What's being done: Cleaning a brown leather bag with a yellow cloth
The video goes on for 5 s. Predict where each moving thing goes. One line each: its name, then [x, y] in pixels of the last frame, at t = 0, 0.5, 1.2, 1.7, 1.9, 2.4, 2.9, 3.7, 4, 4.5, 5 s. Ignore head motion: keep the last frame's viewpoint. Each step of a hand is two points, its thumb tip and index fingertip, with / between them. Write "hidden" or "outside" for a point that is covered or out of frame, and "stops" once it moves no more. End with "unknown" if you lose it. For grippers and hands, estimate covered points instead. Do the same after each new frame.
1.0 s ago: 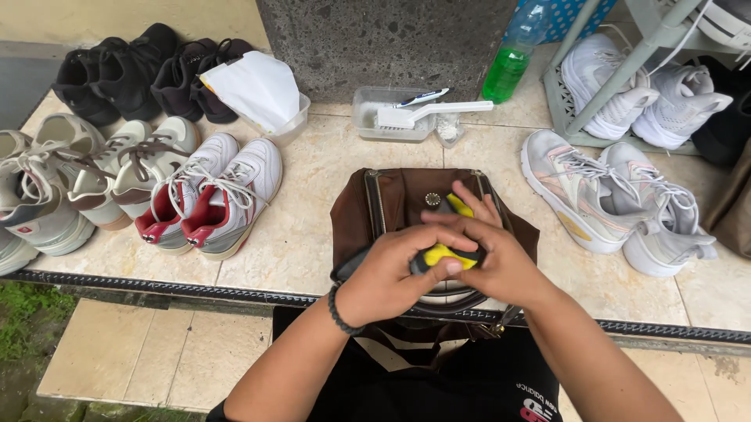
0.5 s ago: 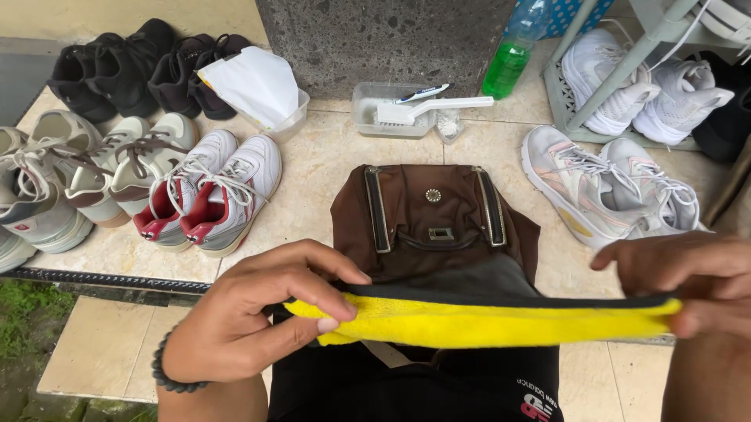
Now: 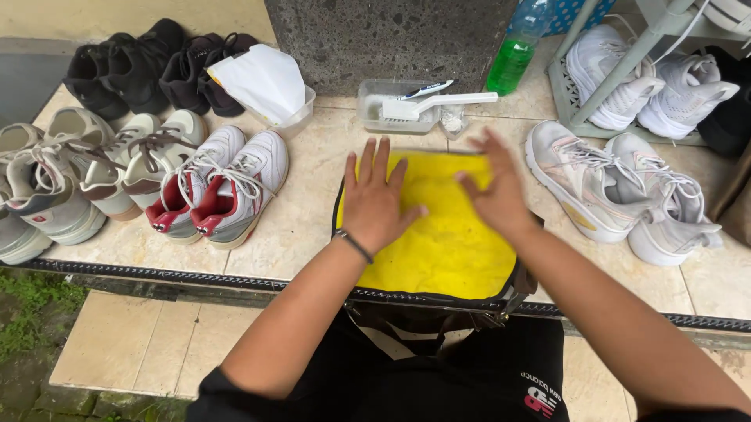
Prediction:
brown leather bag: [452, 305] [452, 305] [452, 305] [452, 305] [452, 305] [439, 225] [468, 206] [481, 176] [474, 185] [463, 191] [459, 187]
yellow and grey cloth: [432, 232] [419, 240] [447, 266] [441, 272] [545, 240] [581, 291] [578, 246] [546, 220] [549, 219] [551, 209] [583, 194]
left hand: [424, 211]/[403, 165] [420, 241]/[393, 175] [410, 315]/[418, 298] [368, 261]/[340, 230] [374, 308]/[336, 267] [373, 284]/[349, 279] [362, 167]/[339, 151] [416, 129]/[405, 111] [460, 187]/[465, 171] [446, 160]/[447, 139] [455, 113]/[447, 120]
right hand: [456, 175]/[475, 136] [408, 227]/[415, 204] [489, 258]/[473, 259] [442, 263]/[443, 251] [622, 230]/[647, 217] [513, 292]/[540, 251] [568, 228]/[587, 186] [563, 141]/[575, 136] [558, 146]/[568, 140] [564, 161]/[568, 146] [622, 147]/[620, 133]

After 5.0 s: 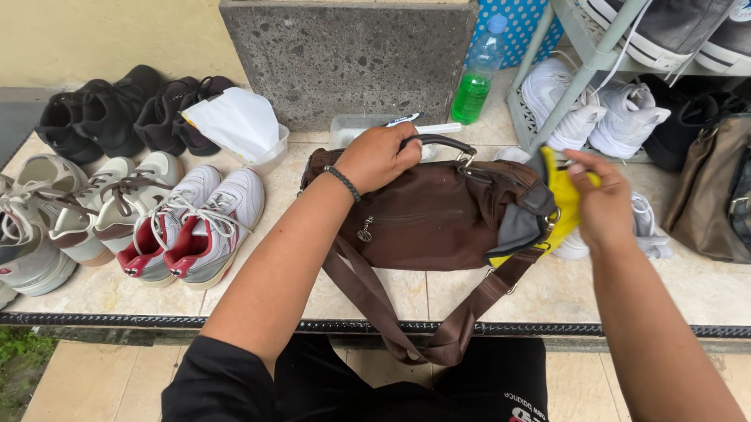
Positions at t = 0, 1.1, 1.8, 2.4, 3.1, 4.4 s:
brown leather bag: [422, 213] [405, 218] [405, 216] [414, 217] [408, 220] [402, 228]
yellow and grey cloth: [542, 211] [488, 216] [483, 203] [494, 218] [457, 200] [472, 200]
left hand: [415, 145]/[409, 150] [409, 124]/[410, 133] [404, 185]/[396, 162] [408, 177]/[401, 165] [406, 214]/[402, 184] [400, 209]/[392, 203]
right hand: [571, 167]/[568, 154] [454, 224]/[449, 215] [466, 203]/[478, 189] [454, 208]/[459, 197] [476, 174]/[456, 150] [476, 177]/[475, 165]

